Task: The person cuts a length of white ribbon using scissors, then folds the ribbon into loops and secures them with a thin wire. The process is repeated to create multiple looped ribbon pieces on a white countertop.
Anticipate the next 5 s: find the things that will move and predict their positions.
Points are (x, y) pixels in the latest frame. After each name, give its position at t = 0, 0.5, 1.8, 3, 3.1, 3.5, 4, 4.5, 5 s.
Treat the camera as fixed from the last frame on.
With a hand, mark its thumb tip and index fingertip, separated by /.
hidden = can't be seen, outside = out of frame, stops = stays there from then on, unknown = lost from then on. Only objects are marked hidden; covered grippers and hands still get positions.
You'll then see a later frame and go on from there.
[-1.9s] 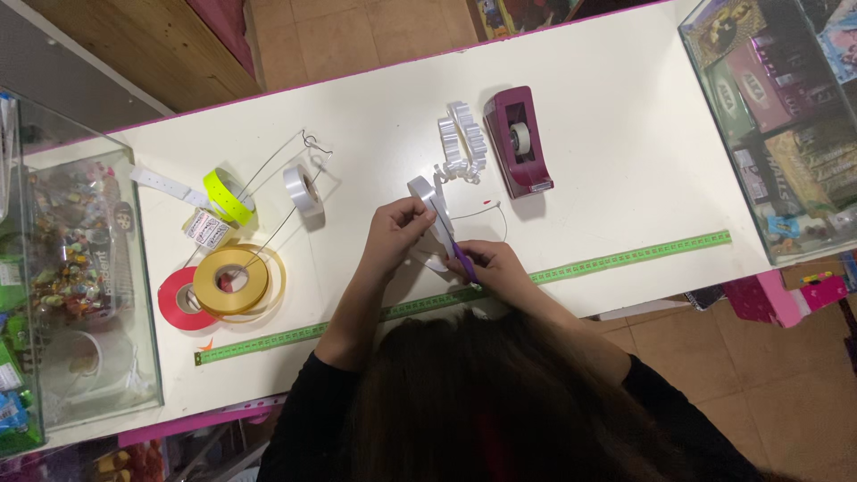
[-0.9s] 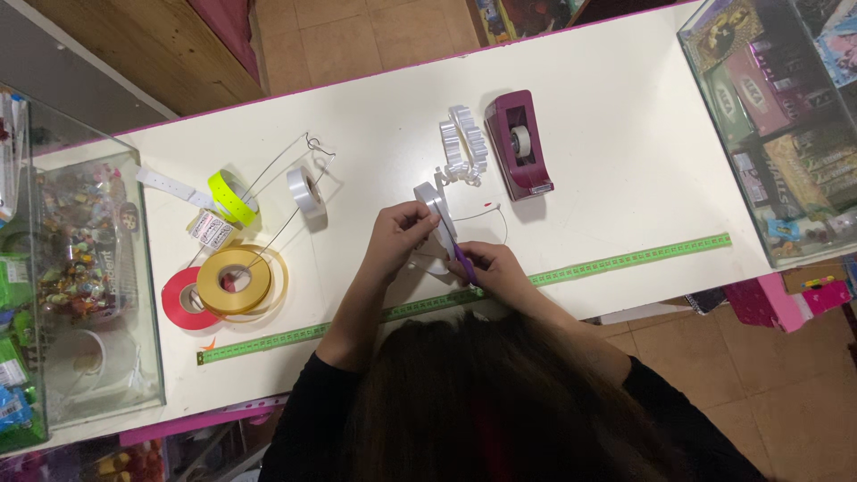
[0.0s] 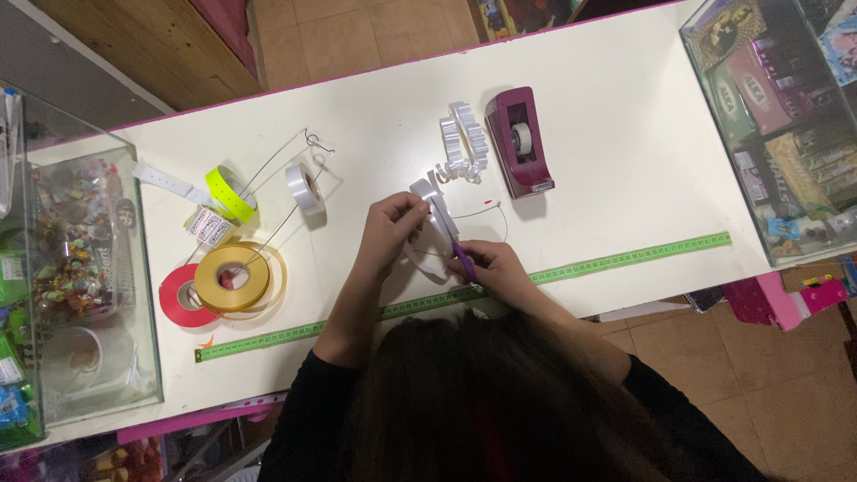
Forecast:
left hand: (427, 205)/(427, 216) (436, 217)/(431, 224) (439, 215)/(434, 225) (437, 215)/(432, 223) (442, 219)/(436, 228) (445, 219)/(438, 229) (442, 215)/(438, 228) stops

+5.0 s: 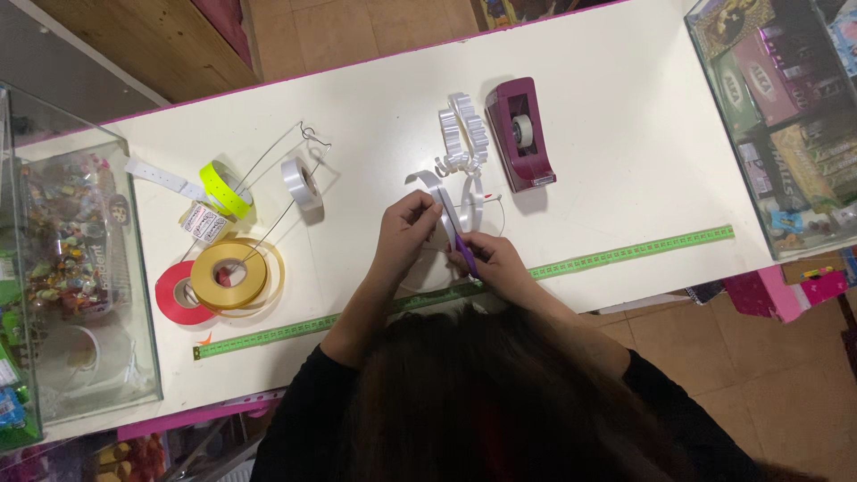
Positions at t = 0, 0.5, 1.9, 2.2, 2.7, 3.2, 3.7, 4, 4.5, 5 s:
purple and pink scissors: (459, 241) (459, 242) (460, 244) (461, 243) (464, 242) (467, 240) (459, 244) (459, 243) (460, 242) (490, 233)
white ribbon length: (438, 198) (436, 195) (434, 195) (441, 196) (444, 199) (449, 207) (437, 204) (442, 209) (442, 209) (429, 228)
left hand: (439, 206)/(435, 219) (432, 200)/(431, 208) (430, 196)/(431, 208) (440, 204)/(437, 215) (444, 207)/(442, 219) (452, 215)/(451, 228) (430, 197)/(433, 213) (438, 206)/(440, 220) (440, 208)/(442, 221) (418, 199)/(422, 212)
right hand: (448, 255)/(446, 246) (446, 258)/(444, 249) (447, 259)/(444, 248) (450, 254)/(449, 245) (452, 253)/(448, 245) (453, 248)/(451, 243) (449, 257)/(446, 248) (448, 254)/(445, 248) (451, 251)/(448, 245) (476, 243)/(485, 209)

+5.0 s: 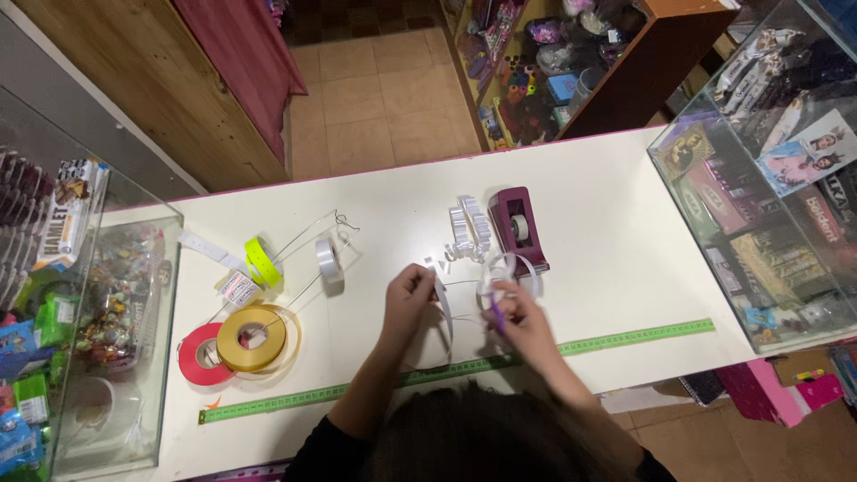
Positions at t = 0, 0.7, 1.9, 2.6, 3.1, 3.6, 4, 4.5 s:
purple and pink scissors: (494, 307) (588, 274) (587, 286) stops
white ribbon length: (441, 300) (440, 296) (430, 271) (438, 269) (443, 284) (430, 294) stops
left hand: (433, 274)/(435, 286) (435, 269)/(422, 274) (433, 272)/(434, 264) (438, 279)/(441, 270) (446, 279)/(446, 282) (438, 272)/(431, 266) stops
right hand: (482, 316)/(490, 286) (585, 291)/(596, 282) (461, 260)/(451, 252) (445, 242)/(447, 231) (439, 244)/(452, 237) (436, 254)/(451, 247) (436, 255)/(454, 254) (432, 254)/(452, 276)

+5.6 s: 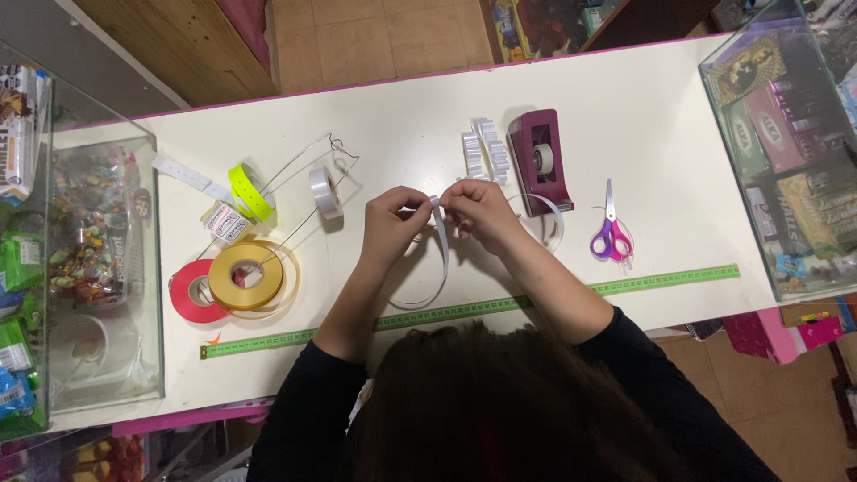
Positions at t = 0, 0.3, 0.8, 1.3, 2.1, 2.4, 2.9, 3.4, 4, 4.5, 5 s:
white ribbon length: (441, 233) (438, 231) (440, 230) (440, 230) (444, 230) (431, 224) (441, 206) stops
left hand: (433, 206)/(434, 206) (431, 203)/(432, 201) (440, 210)/(432, 198) (433, 200)/(430, 191) (435, 205)/(435, 199) (421, 193)/(421, 186) (442, 209)/(440, 199) (442, 206)/(440, 196) (439, 204)/(435, 194) stops
right hand: (443, 201)/(442, 203) (442, 204)/(442, 205) (442, 196)/(445, 198) (445, 196)/(449, 196) (441, 200)/(445, 202) (443, 189)/(441, 197) (444, 194)/(441, 187) (442, 201)/(450, 183) (441, 200)/(455, 180) (443, 200)/(462, 189) (442, 201)/(462, 194)

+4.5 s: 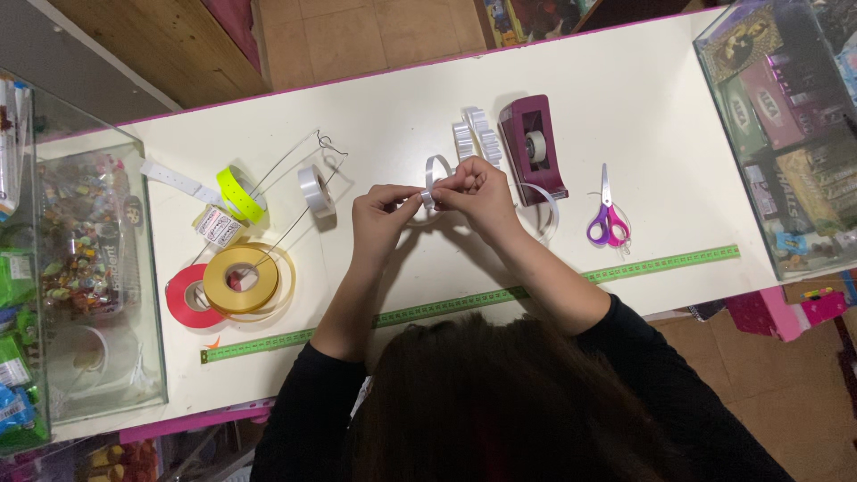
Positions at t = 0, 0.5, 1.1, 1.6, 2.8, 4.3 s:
right hand: (433, 194)/(452, 182) (432, 196)/(453, 187) (434, 196)/(455, 189) (433, 196)/(458, 186) (425, 197)/(427, 181) (433, 194)/(451, 185)

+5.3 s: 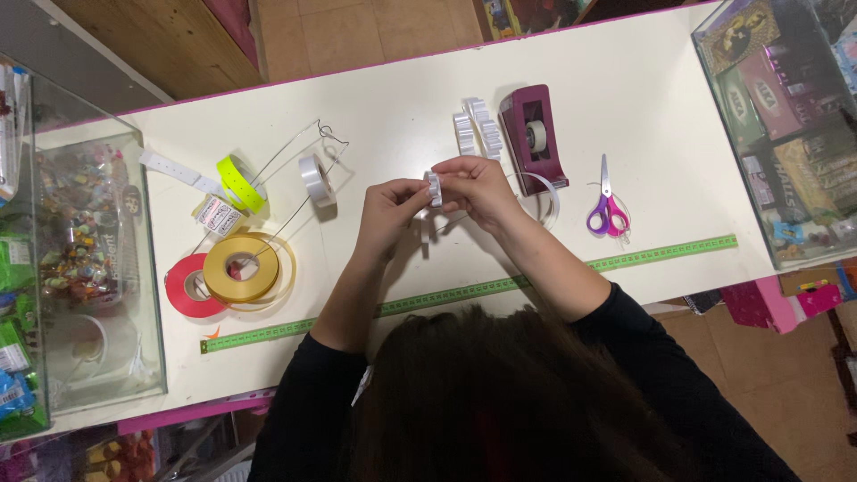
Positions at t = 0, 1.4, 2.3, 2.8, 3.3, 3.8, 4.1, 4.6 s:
right hand: (434, 178)/(433, 167) (432, 187)/(452, 179) (442, 171)/(445, 163) (444, 167)/(452, 159) (445, 169)/(448, 151) (436, 177)/(436, 167) stops

